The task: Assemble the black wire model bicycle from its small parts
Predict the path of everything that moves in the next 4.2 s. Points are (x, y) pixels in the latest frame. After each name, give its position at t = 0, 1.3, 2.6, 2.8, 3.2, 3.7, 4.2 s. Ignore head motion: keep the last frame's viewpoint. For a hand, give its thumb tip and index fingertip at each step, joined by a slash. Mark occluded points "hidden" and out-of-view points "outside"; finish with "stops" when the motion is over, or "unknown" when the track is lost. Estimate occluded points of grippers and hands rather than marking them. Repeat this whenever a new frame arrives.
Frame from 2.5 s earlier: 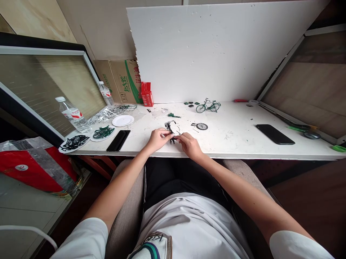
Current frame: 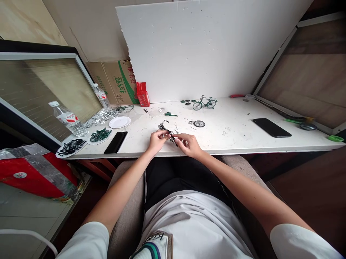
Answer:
right hand: (176, 140)/(172, 137) (174, 143)/(169, 139) (175, 134)/(175, 134) (175, 135)/(174, 136) (175, 135)/(174, 137) (174, 136)/(174, 137) (177, 133)/(176, 136)

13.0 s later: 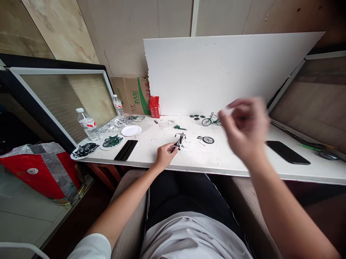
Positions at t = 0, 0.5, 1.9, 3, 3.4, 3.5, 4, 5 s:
black wire model bicycle frame: (180, 141) (178, 142) (180, 144) (181, 142) (177, 142) (176, 141) (175, 140) (171, 138)
left hand: (177, 148)/(177, 144) (177, 146)/(174, 139) (177, 145)/(174, 143) (181, 148)/(176, 144) (181, 149)/(180, 145) (180, 147)/(179, 144) (181, 146)/(177, 142) (173, 141)/(171, 140)
right hand: (211, 120)/(214, 120) (182, 149)/(181, 147) (178, 155)/(180, 149) (184, 153)/(182, 148) (183, 152)/(183, 150) (184, 151)/(183, 149) (185, 148)/(185, 151) (205, 136)/(202, 142)

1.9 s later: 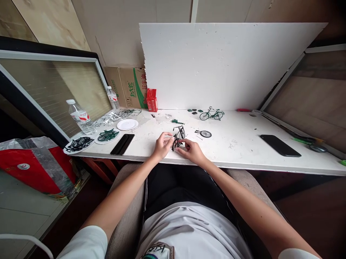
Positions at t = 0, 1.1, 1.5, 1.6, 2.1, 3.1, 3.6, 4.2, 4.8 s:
black wire model bicycle frame: (178, 137) (179, 136) (175, 135) (174, 135) (173, 134) (169, 131) stops
right hand: (176, 148)/(178, 142) (182, 147)/(180, 142) (181, 146)/(181, 143) (182, 144)/(181, 142) (183, 141)/(183, 145) (203, 129)/(200, 135) (195, 140)/(195, 140) (206, 135)/(209, 127) (205, 137)/(207, 133)

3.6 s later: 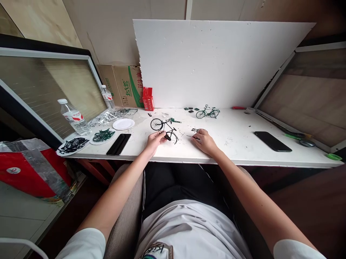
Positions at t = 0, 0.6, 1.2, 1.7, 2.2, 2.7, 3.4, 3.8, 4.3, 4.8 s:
black wire model bicycle frame: (165, 130) (165, 130) (166, 130) (166, 129) (166, 130) (166, 130) (163, 133) (160, 135) (157, 135) (157, 135)
black spoked model wheel: (202, 132) (202, 132) (204, 134) (207, 131) (202, 127) (201, 129) (203, 129) (201, 130) (198, 132) (178, 142)
left hand: (167, 133)/(165, 132) (167, 133)/(166, 132) (168, 134)/(166, 133) (168, 134)/(166, 132) (168, 134)/(166, 132) (168, 135)/(167, 132) (166, 135)/(164, 135) (161, 135)/(159, 137) (155, 134)/(150, 132) (183, 145)/(180, 146)
right hand: (192, 138)/(192, 138) (202, 133)/(205, 125) (201, 135)/(204, 130) (209, 126)/(205, 131) (204, 126)/(204, 130) (202, 127)/(203, 132) (203, 126)/(204, 130) (202, 127)/(202, 132) (200, 129)/(197, 128) (182, 138)/(178, 136)

